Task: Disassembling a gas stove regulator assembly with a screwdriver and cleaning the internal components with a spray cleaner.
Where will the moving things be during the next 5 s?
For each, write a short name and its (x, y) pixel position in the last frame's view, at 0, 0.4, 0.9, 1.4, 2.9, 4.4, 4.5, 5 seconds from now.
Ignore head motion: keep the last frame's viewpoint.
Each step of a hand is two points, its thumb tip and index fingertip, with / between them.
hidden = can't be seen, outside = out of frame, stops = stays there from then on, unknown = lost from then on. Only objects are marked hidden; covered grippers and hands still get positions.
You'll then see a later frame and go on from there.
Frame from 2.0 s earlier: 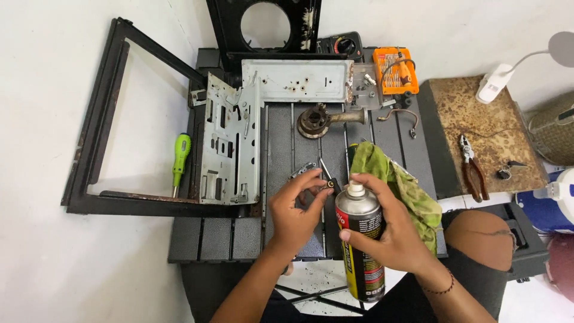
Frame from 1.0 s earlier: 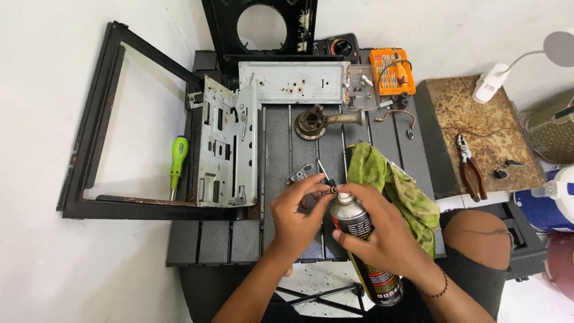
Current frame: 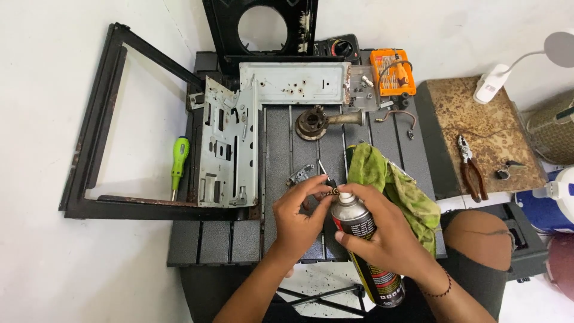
aerosol spray cleaner can: (367, 249) (370, 249) (368, 250) (368, 250) (111, 278) (153, 248) stops
green cleaning cloth: (397, 188) (397, 188) (397, 188) (397, 188) (397, 188) (411, 207) (406, 203) (383, 215)
small brass valve pin: (335, 191) (335, 191) (334, 191) (335, 191) (342, 198) (357, 181) (369, 180) hidden
left hand: (332, 197)/(326, 177) (331, 196)/(327, 175) (331, 196)/(328, 175) (332, 197)/(329, 175) (340, 207)/(344, 182) (361, 190)/(350, 165) (376, 184)/(364, 160) (379, 202)/(390, 181)
right hand: (337, 232)/(338, 189) (341, 233)/(344, 189) (341, 233)/(344, 188) (339, 234)/(341, 189) outside/(64, 265) (443, 165)/(439, 157) (446, 166)/(440, 159) (388, 184)/(377, 187)

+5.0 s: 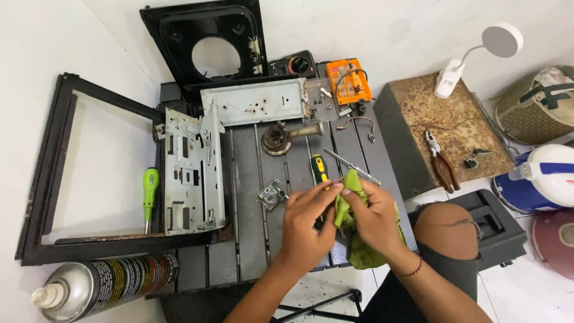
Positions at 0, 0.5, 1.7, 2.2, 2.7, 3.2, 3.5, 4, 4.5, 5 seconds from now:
green cleaning cloth: (357, 217) (357, 224) (359, 225) (357, 234) (355, 238) (353, 226) (347, 228) (347, 226) (347, 230) (347, 234)
left hand: (335, 208)/(339, 186) (334, 221)/(337, 212) (325, 203)/(328, 197) (333, 210)/(336, 204) (325, 204)/(326, 199) (322, 198)/(323, 192) (321, 198)/(323, 190) (320, 195)/(325, 188) (325, 202)/(331, 195) (323, 200)/(332, 195)
right hand: (345, 189)/(335, 193) (347, 201)/(336, 195) (354, 182)/(342, 176) (339, 195)/(333, 204) (333, 204)/(326, 201) (357, 185)/(343, 176) (339, 206)/(334, 187) (353, 183)/(334, 191) (340, 192)/(336, 210) (337, 199)/(330, 204)

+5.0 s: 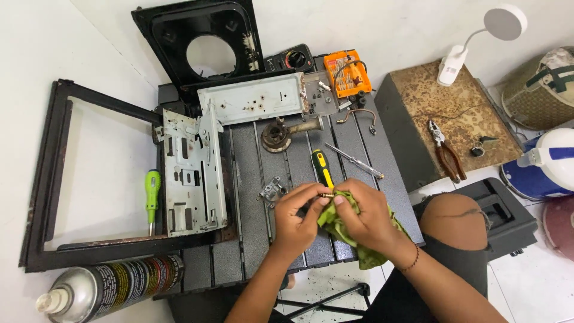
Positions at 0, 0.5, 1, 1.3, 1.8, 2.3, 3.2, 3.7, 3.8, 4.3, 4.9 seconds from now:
left hand: (324, 195)/(332, 189) (326, 196)/(332, 189) (322, 191)/(328, 183) (322, 191)/(327, 183) (315, 188)/(318, 183) (319, 191)/(328, 193) (322, 189)/(330, 193) (322, 193)/(332, 201) (328, 197)/(333, 197) (320, 193)/(326, 205) (323, 192)/(326, 214)
right hand: (339, 194)/(332, 199) (333, 192)/(327, 207) (327, 193)/(340, 182) (322, 192)/(331, 184) (328, 198)/(326, 175) (328, 197)/(324, 183) (342, 186)/(332, 183) (330, 198)/(328, 187) (342, 190)/(337, 191) (330, 204)/(330, 190) (329, 203)/(325, 192)

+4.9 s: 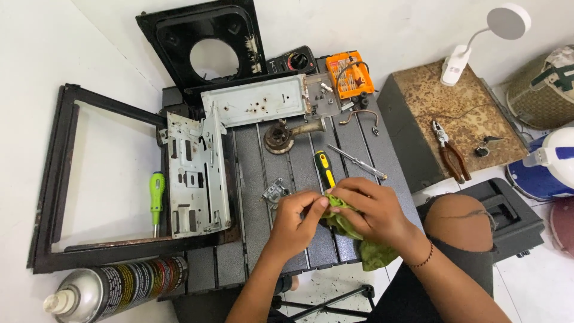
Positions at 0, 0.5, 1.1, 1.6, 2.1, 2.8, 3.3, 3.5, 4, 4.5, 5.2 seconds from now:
green cleaning cloth: (356, 228) (351, 225) (359, 232) (360, 224) (357, 222) (357, 219) (353, 222) (354, 228) (371, 224) (358, 203) (358, 203)
small brass valve pin: hidden (329, 198) (331, 200) (333, 202) (342, 205) (336, 199) (333, 197) (330, 195) (321, 189) (332, 214) (341, 221)
small metal coil spring: hidden (321, 201) (322, 203) (323, 204) (326, 203) (329, 201) hidden hidden hidden hidden (331, 221)
left hand: (326, 193)/(329, 214) (325, 200)/(329, 198) (331, 206)/(342, 208) (332, 202)/(332, 198) (339, 206)/(345, 210) (335, 199)/(336, 201) (327, 200)/(331, 195) (326, 206)/(336, 206) (317, 194)/(326, 199) (327, 217)/(335, 233) (337, 224)/(338, 218)
right hand: (331, 204)/(328, 192) (343, 190)/(325, 197) (343, 185)/(355, 215) (359, 179)/(358, 209) (352, 181)/(337, 190) (364, 177)/(338, 176) (341, 198)/(334, 185) (339, 192)/(335, 196) (362, 178)/(376, 197) (350, 222)/(347, 203) (346, 226)/(346, 216)

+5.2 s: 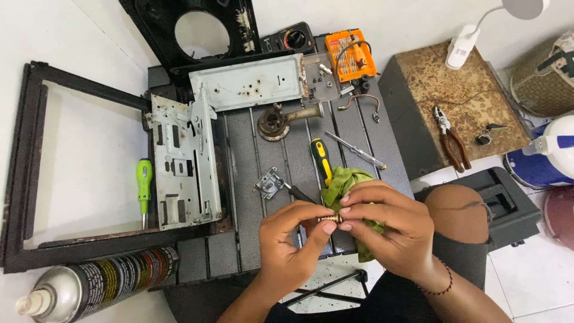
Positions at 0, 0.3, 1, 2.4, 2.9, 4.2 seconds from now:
small brass valve pin: (336, 218) (337, 217) (337, 216) (346, 203) (340, 213) (331, 186)
small metal coil spring: (326, 218) (326, 217) (326, 216) (315, 213) (319, 212) hidden
left hand: (332, 222)/(334, 215) (333, 220)/(335, 214) (333, 219)/(335, 213) (320, 216)/(321, 205) (326, 220)/(320, 206) (318, 188)/(326, 183)
right hand: (341, 224)/(342, 213) (339, 226)/(344, 217) (342, 221)/(344, 215) (353, 206)/(350, 197) (347, 222)/(350, 208) (330, 186)/(331, 183)

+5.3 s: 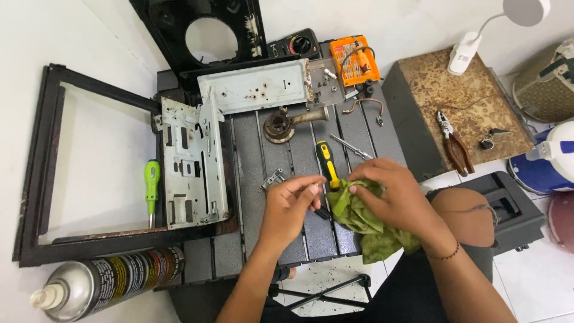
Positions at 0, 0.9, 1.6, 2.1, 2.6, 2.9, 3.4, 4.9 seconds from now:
green cleaning cloth: (371, 220) (368, 228) (374, 218) (363, 225) (361, 224) (365, 227) (367, 227) (370, 225)
left hand: (317, 189)/(323, 180) (337, 203)/(341, 197) (328, 197)/(336, 190) (328, 206)/(340, 196) (328, 205)/(340, 195) (337, 212)/(343, 200) (338, 205)/(343, 190) (335, 200)/(340, 195)
right hand: (352, 181)/(346, 175) (345, 199)/(340, 195) (372, 176)/(361, 180) (350, 194)/(355, 213) (345, 197)/(345, 206) (347, 203)/(368, 221) (353, 204)/(345, 208) (351, 198)/(342, 195)

